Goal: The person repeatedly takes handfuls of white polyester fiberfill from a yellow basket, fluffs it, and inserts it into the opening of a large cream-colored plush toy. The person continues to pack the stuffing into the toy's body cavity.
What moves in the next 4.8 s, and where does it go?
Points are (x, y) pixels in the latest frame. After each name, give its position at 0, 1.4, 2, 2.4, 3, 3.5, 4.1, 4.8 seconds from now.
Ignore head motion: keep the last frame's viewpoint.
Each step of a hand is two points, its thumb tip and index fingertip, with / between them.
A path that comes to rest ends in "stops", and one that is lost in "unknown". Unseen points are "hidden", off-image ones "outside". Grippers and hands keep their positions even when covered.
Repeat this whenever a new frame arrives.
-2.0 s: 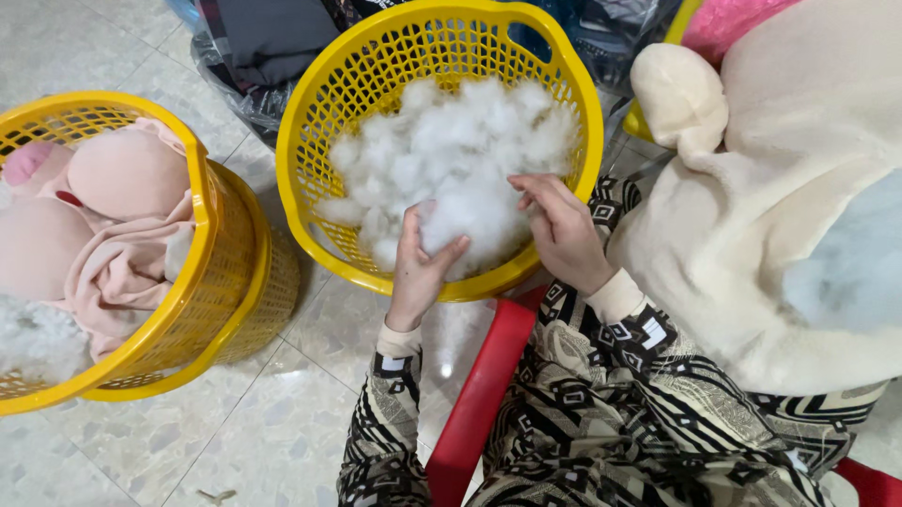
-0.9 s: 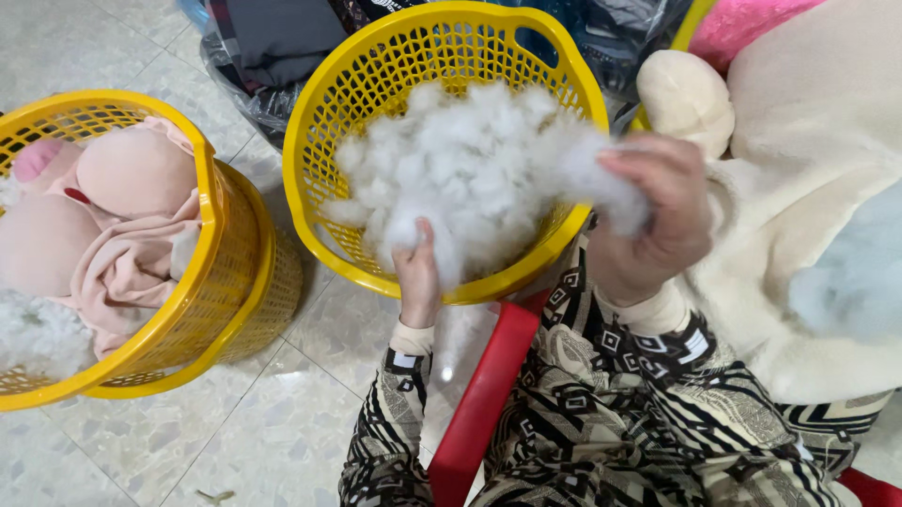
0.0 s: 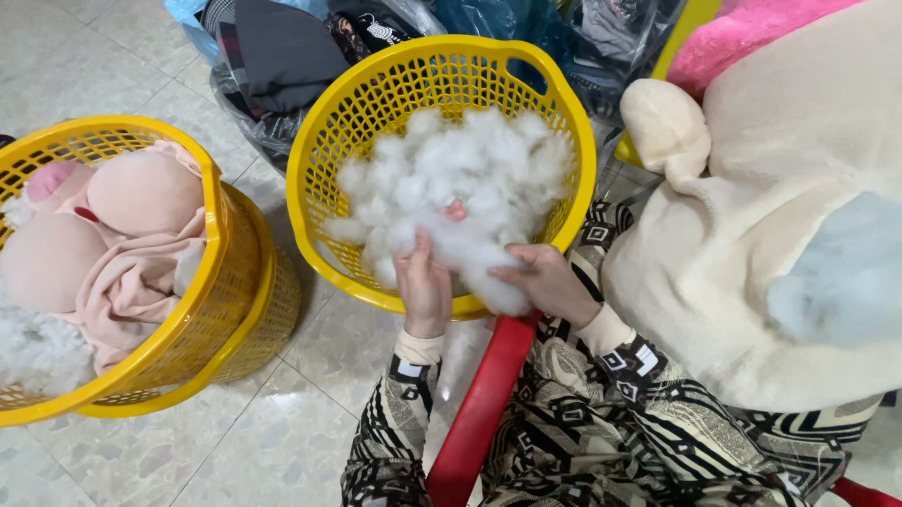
large cream plush toy: (786, 208) (786, 208) (786, 208) (786, 208) (786, 208) (786, 208) (786, 208) (818, 214)
white fiberfill clump: (472, 261) (508, 254) (511, 263) (517, 245) (590, 162) hidden hidden hidden
white fiberfill clump: hidden hidden hidden hidden hidden hidden (805, 252) (826, 288)
left hand: (418, 224)/(440, 203) (313, 147)/(312, 142) (507, 271)/(499, 245) (461, 258)/(477, 244) (439, 247)/(414, 201) (483, 244)/(470, 189) (770, 327)/(807, 216) (772, 343)/(856, 243)
right hand: (497, 274)/(496, 270) (517, 253)/(518, 239) (519, 253)/(524, 255) (548, 235)/(546, 234) (606, 166)/(634, 161) (596, 301)/(586, 255) (743, 314)/(900, 256) (825, 300)/(839, 277)

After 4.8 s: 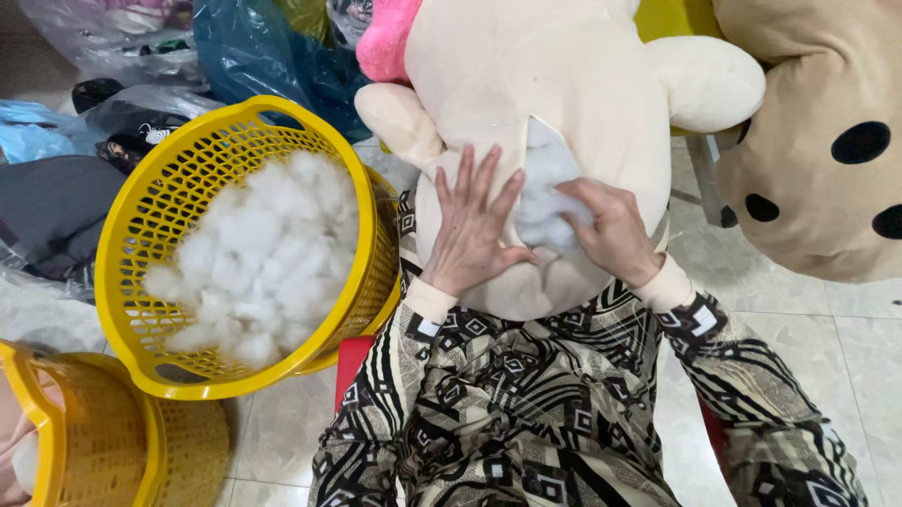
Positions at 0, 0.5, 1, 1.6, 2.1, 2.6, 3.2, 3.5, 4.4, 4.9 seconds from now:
large cream plush toy: (543, 141) (547, 133) (525, 133) (542, 138) stops
white fiberfill clump: (552, 204) (600, 191) (808, 191) (462, 179) (307, 294) (280, 290) (257, 307) (274, 297) (286, 283) (301, 274)
left hand: (546, 266)/(524, 169) (559, 206)/(572, 170) (478, 185)/(497, 145) (407, 267)/(391, 195) (275, 264)/(273, 249) (294, 287)/(295, 275) (241, 298)/(219, 287) (261, 291)/(244, 272) (111, 373)/(128, 360) (238, 313)/(204, 287)
right hand: (561, 212)/(556, 191) (630, 202)/(621, 190) (752, 197)/(746, 181) (508, 188)/(494, 159) (326, 308)/(288, 294) (270, 231)/(262, 230) (272, 240)/(256, 214) (289, 265)/(275, 220) (310, 284)/(304, 273) (308, 289)/(299, 273)

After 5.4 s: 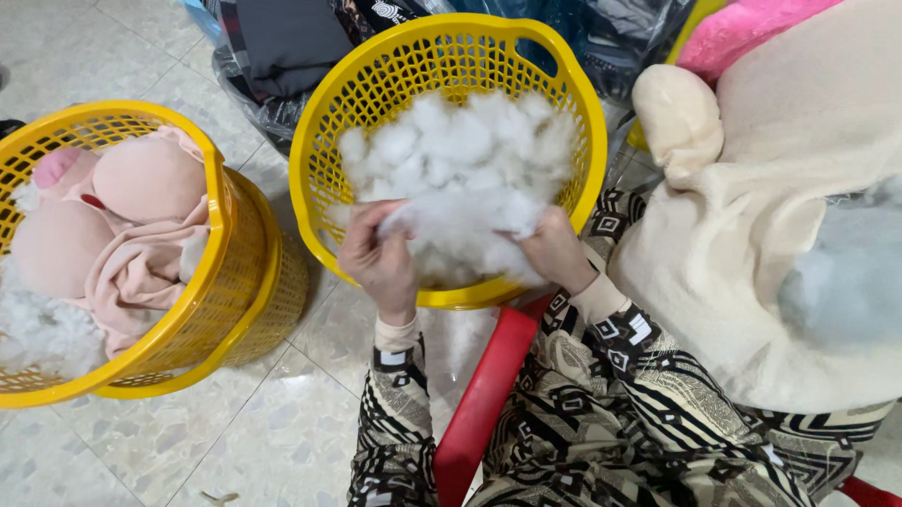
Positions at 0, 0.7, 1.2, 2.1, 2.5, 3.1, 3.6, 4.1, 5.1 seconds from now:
white fiberfill clump: (468, 225) (537, 207) (510, 223) (490, 210) (490, 226) (537, 214) (498, 228) (439, 204) (534, 230)
left hand: (399, 223)/(399, 205) (417, 211)/(385, 179) (489, 227)/(494, 200) (445, 210)/(469, 176) (456, 211)/(449, 208) (452, 237)/(416, 190) (494, 226)/(493, 204) (442, 202)/(434, 186) (346, 167)/(343, 171)
right hand: (499, 228)/(495, 208) (524, 205)/(527, 184) (537, 205)/(529, 200) (483, 223)/(484, 188) (500, 233)/(493, 226) (528, 208)/(526, 189) (522, 215)/(523, 210) (541, 61)/(549, 65) (531, 210)/(535, 201)

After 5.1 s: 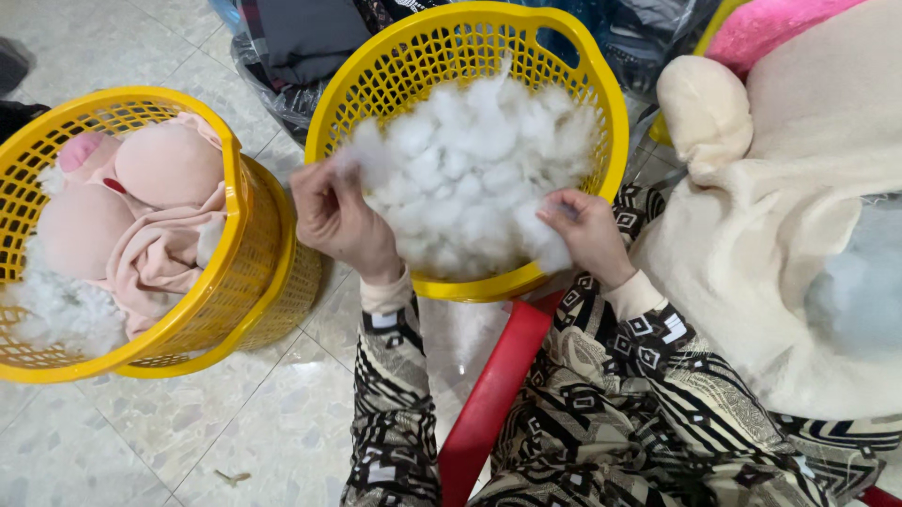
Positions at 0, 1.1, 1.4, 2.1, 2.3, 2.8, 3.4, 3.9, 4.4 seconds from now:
white fiberfill clump: (541, 232) (532, 210) (498, 235) (526, 239) (533, 240) (629, 206) hidden hidden hidden
left hand: (353, 168)/(350, 172) (521, 234)/(516, 207) (508, 233)/(502, 218) (446, 194)/(435, 186) (418, 127)/(405, 119) (466, 213)/(443, 160) (508, 227)/(492, 160) (763, 305)/(851, 192) (836, 251)/(869, 136)
right hand: (538, 212)/(542, 203) (604, 187)/(598, 172) (593, 55)/(601, 13) (538, 242)/(539, 237) (542, 245)/(546, 241) (627, 197)/(627, 173) (586, 307)/(583, 257) (833, 338)/outside (804, 307)/outside

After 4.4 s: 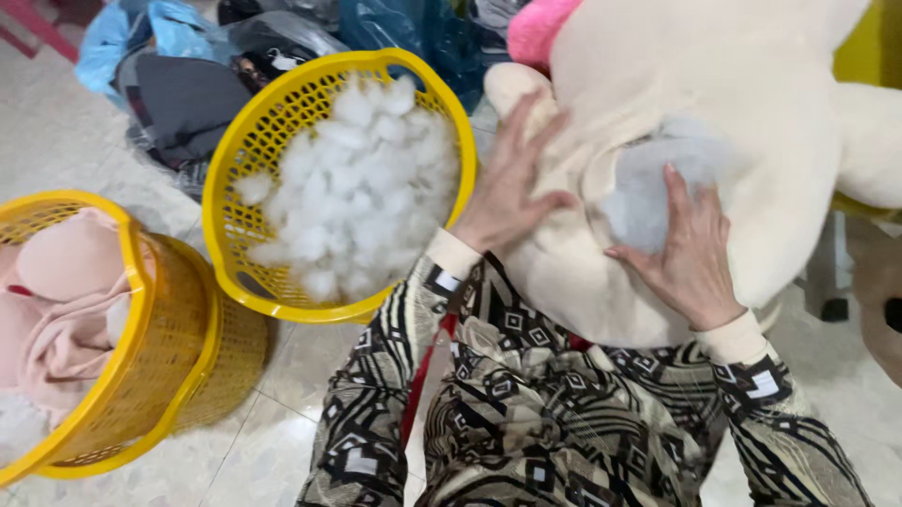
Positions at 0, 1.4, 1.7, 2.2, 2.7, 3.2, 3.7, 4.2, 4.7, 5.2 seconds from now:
yellow plastic basket of fiberfill: (340, 184) (358, 133) (339, 169) stops
large cream plush toy: (669, 152) (707, 133) (665, 143) (660, 147) (637, 163) stops
large white fiberfill clump: (660, 190) (699, 154) (660, 186) (854, 169) (704, 125) (392, 179) (369, 205) (349, 202) (367, 216) (372, 232)
left hand: (584, 203)/(567, 106) (516, 166)/(507, 79) (632, 244)/(659, 116) (629, 226)/(659, 126) (519, 176)/(495, 123) (365, 202)/(360, 176) (365, 244)/(339, 195) (384, 232)/(299, 183) (394, 249)/(323, 184) (384, 240)/(370, 205)
right hand: (612, 255)/(678, 167) (629, 203)/(752, 117) (673, 196)/(678, 159) outside (753, 133)/(797, 102) (415, 259)/(406, 244) (392, 224)/(400, 158) (406, 261)/(367, 213) (389, 209)/(382, 183) (393, 226)/(380, 225)

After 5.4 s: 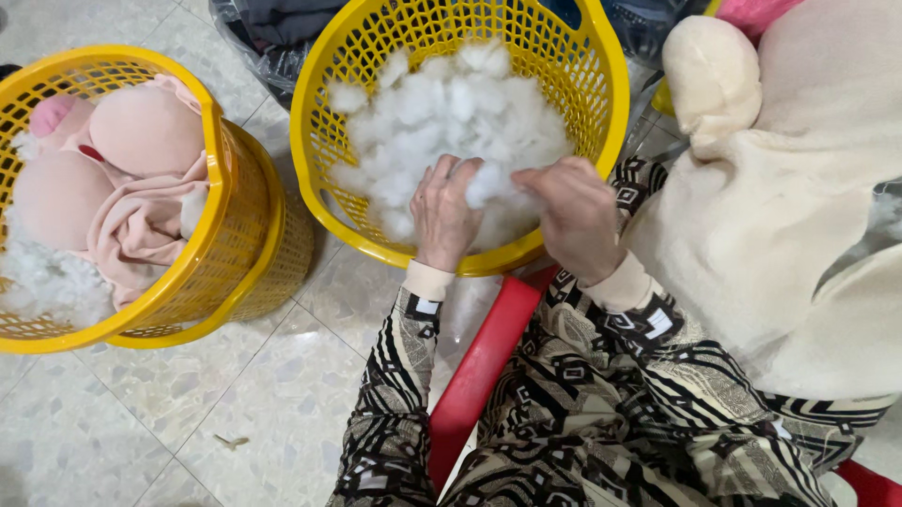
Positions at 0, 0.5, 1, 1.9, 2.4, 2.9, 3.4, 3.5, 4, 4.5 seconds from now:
large white fiberfill clump: (486, 190) (432, 200) (508, 186) (716, 148) (650, 198) (615, 264) (635, 235) (634, 242) (587, 177) (528, 196)
left hand: (470, 204)/(476, 167) (428, 191)/(411, 159) (498, 200)/(488, 116) (500, 139)/(493, 113) (553, 177)/(525, 108) (594, 207)/(616, 214) (414, 175)/(418, 153) (483, 119)/(488, 88) (549, 228)/(522, 128) (540, 209)/(520, 138)
right hand: (545, 191)/(524, 180) (563, 141)/(595, 57) (500, 230)/(518, 125) (709, 173)/(765, 137) (642, 217)/(675, 161) (600, 257)/(600, 223) (633, 241)/(637, 209) (636, 242)/(646, 199) (567, 227)/(641, 140) (561, 241)/(595, 156)

